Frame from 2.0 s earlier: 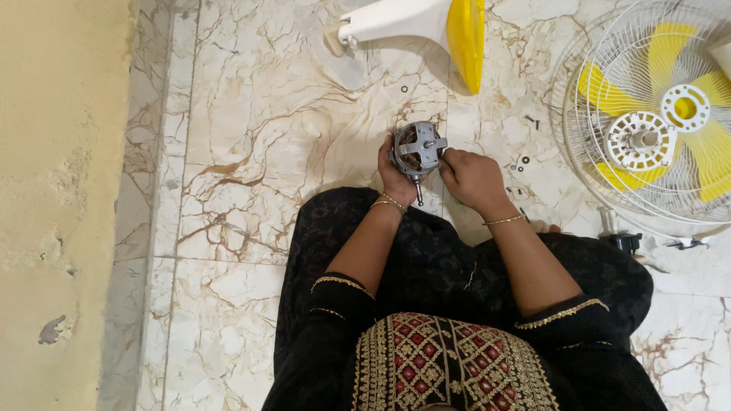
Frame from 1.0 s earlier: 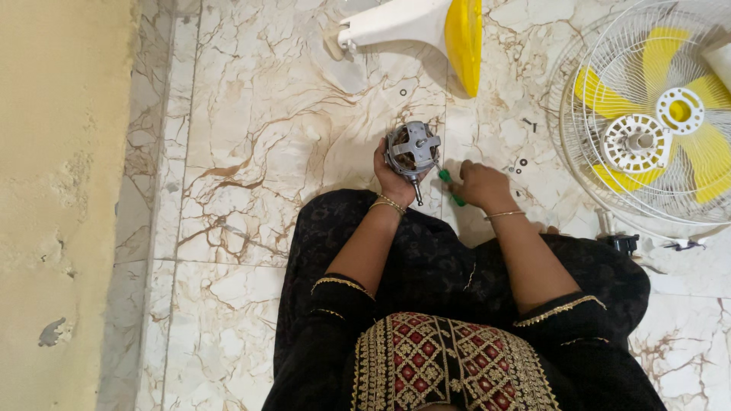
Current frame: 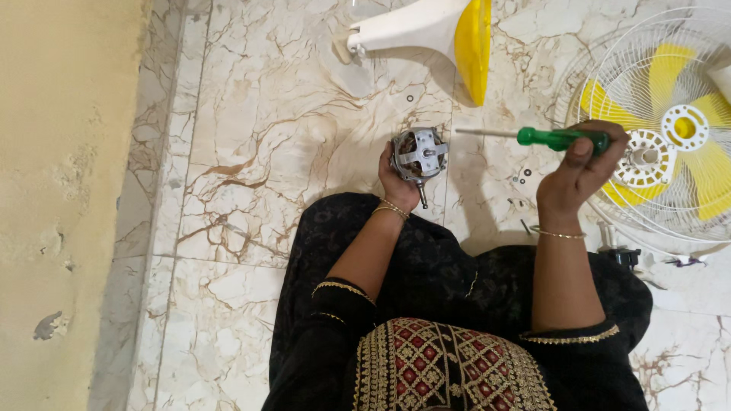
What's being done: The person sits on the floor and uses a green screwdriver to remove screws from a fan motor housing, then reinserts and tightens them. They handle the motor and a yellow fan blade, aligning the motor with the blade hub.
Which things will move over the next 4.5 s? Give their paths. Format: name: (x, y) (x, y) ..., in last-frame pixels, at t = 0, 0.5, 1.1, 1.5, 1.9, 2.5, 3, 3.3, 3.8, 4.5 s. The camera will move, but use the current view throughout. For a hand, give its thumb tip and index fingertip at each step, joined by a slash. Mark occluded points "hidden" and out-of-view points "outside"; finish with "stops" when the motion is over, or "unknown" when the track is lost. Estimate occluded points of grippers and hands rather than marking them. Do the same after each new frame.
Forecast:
grey metal fan motor: (419, 154) (422, 156) (418, 154) (424, 153) (446, 159) (442, 171) (457, 184) (459, 181) (443, 168) (444, 176)
green-handled screwdriver: (530, 136) (500, 155) (484, 157) (481, 189) (529, 274) (546, 306) outside (595, 317) (569, 264) (515, 199)
left hand: (386, 144)/(407, 135) (389, 145)/(406, 139) (385, 144)/(407, 137) (393, 143)/(420, 131) (410, 162)/(451, 140) (414, 176)/(441, 150) (432, 193)/(453, 162) (438, 187)/(456, 162) (418, 169)/(438, 152) (413, 163)/(446, 158)
right hand: (579, 138)/(577, 132) (533, 143)/(538, 137) (493, 152)/(515, 125) (494, 153)/(509, 118) (517, 173)/(554, 132) (532, 185)/(583, 150) (575, 218)/(632, 182) (591, 190)/(641, 166) (546, 166)/(575, 129) (496, 161)/(522, 136)

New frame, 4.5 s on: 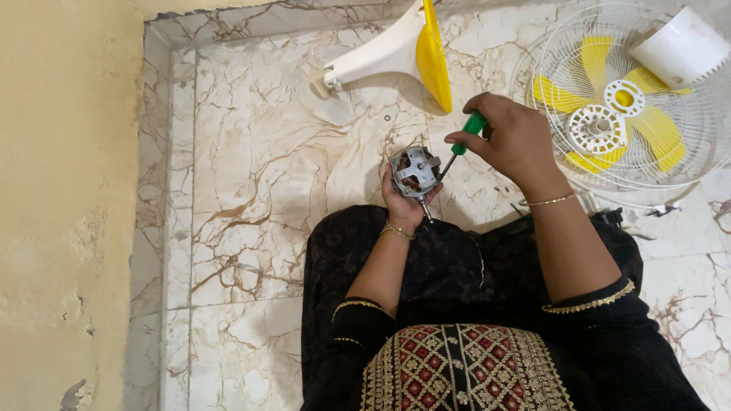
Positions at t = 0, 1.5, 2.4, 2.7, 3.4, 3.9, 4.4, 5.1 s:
grey metal fan motor: (416, 172) (411, 171) (411, 174) (411, 174) (411, 175) (401, 175) (402, 178) (408, 181)
green-handled screwdriver: (459, 147) (456, 146) (470, 140) (471, 147) (471, 151) (512, 131) (465, 176) (438, 143)
left hand: (385, 166)/(414, 156) (380, 167)/(408, 156) (384, 171)/(408, 160) (383, 170)/(408, 160) (385, 170)/(403, 162) (374, 172)/(398, 158) (376, 172)/(402, 159) (383, 175)/(405, 166)
right hand: (452, 139)/(468, 112) (453, 142)/(461, 110) (467, 140)/(482, 100) (476, 144)/(489, 121) (476, 147)/(493, 128) (531, 125)/(536, 136) (471, 194)/(482, 184) (511, 205)/(514, 205)

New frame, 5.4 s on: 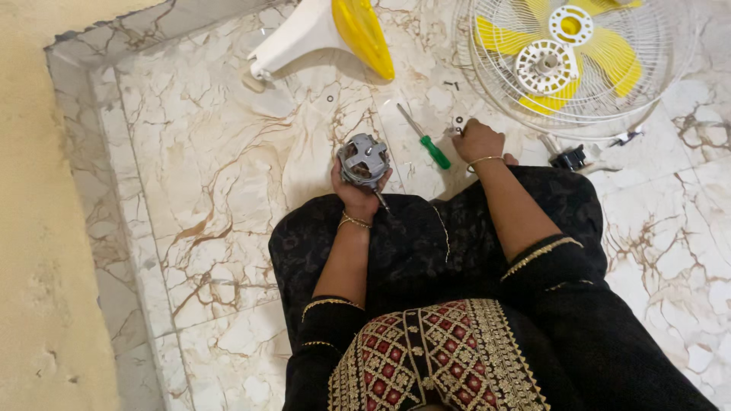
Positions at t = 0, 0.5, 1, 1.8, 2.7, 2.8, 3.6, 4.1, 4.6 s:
grey metal fan motor: (363, 161) (370, 165) (380, 151) (385, 145) (371, 146) stops
long dark screw: hidden hidden hidden (407, 112) (395, 112) (398, 112) (372, 129) hidden hidden
left hand: (334, 160)/(359, 144) (336, 159)/(369, 146) (354, 157)/(385, 154) (398, 175)/(382, 153) (378, 159)/(380, 153) (377, 158)/(377, 154) (389, 166)/(376, 155) stops
right hand: (457, 138)/(467, 136) (391, 138)/(381, 130) (374, 158)/(384, 120) (380, 154)/(393, 119) (385, 134)/(377, 116) (388, 127)/(381, 113) (372, 164)/(355, 156) (374, 167)/(362, 160) (363, 169)/(370, 158)

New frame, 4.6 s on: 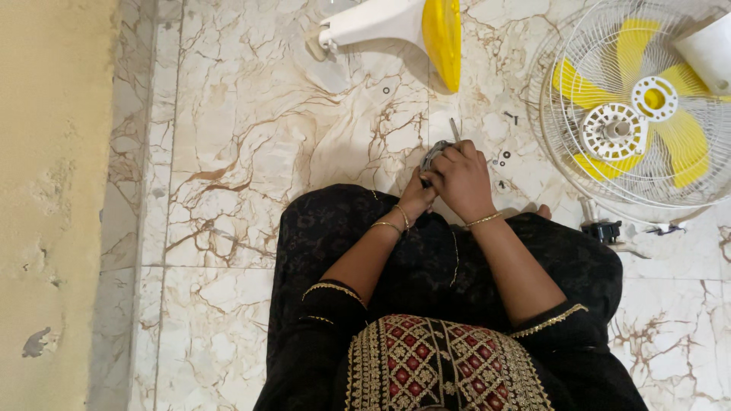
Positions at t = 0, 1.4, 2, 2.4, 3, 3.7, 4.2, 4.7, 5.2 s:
green-handled screwdriver: (455, 130) (470, 159) (508, 161) (461, 158) (467, 160) (448, 151) (450, 150) (455, 148) (449, 143)
left hand: (441, 185)/(433, 172) (453, 184)/(433, 174) (451, 174)/(435, 167) stops
right hand: (426, 178)/(436, 170) (470, 180)/(486, 170) (536, 163)/(554, 143) (476, 155)/(487, 136) (485, 154)/(496, 134) (457, 146)/(461, 120) (451, 145)/(456, 120) (454, 139)/(471, 111) (453, 147)/(458, 109)

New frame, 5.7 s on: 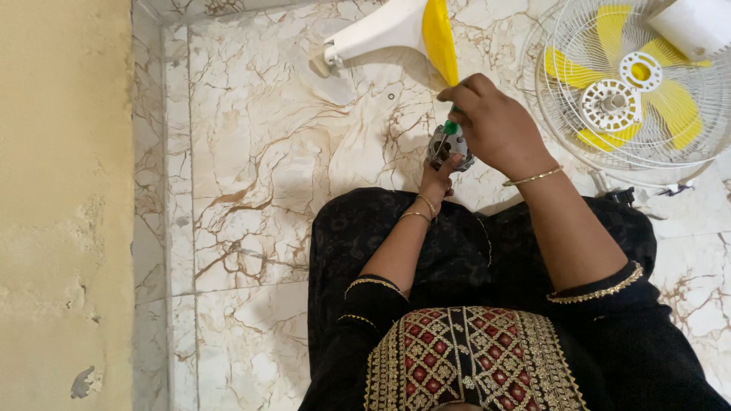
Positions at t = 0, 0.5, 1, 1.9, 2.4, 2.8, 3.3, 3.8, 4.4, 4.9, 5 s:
right hand: (450, 119)/(448, 98) (449, 107)/(440, 91) (458, 117)/(454, 92) (456, 117)/(454, 100) (448, 117)/(463, 94) (452, 117)/(465, 94) (460, 112)/(465, 83) (464, 123)/(464, 97) (460, 119)/(475, 97) (457, 122)/(469, 94) (461, 130)/(463, 106)

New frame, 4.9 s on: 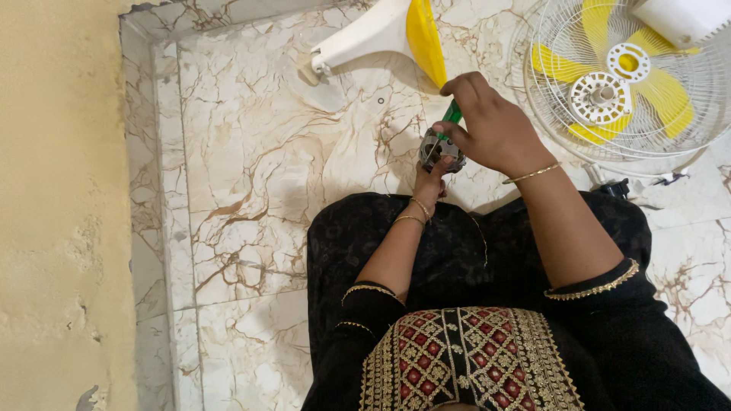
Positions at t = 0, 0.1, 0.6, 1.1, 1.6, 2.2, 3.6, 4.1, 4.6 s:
green-handled screwdriver: (445, 128) (442, 135) (441, 137) (440, 136) (441, 133) (440, 127) (441, 133) (435, 125) (427, 128)
right hand: (440, 125)/(449, 97) (444, 133)/(443, 109) (441, 134)/(442, 108) (441, 132)/(434, 112) (429, 124)/(441, 104) (432, 114)/(440, 86) (435, 125)/(442, 96) (431, 116)/(432, 81) (420, 119)/(413, 93)

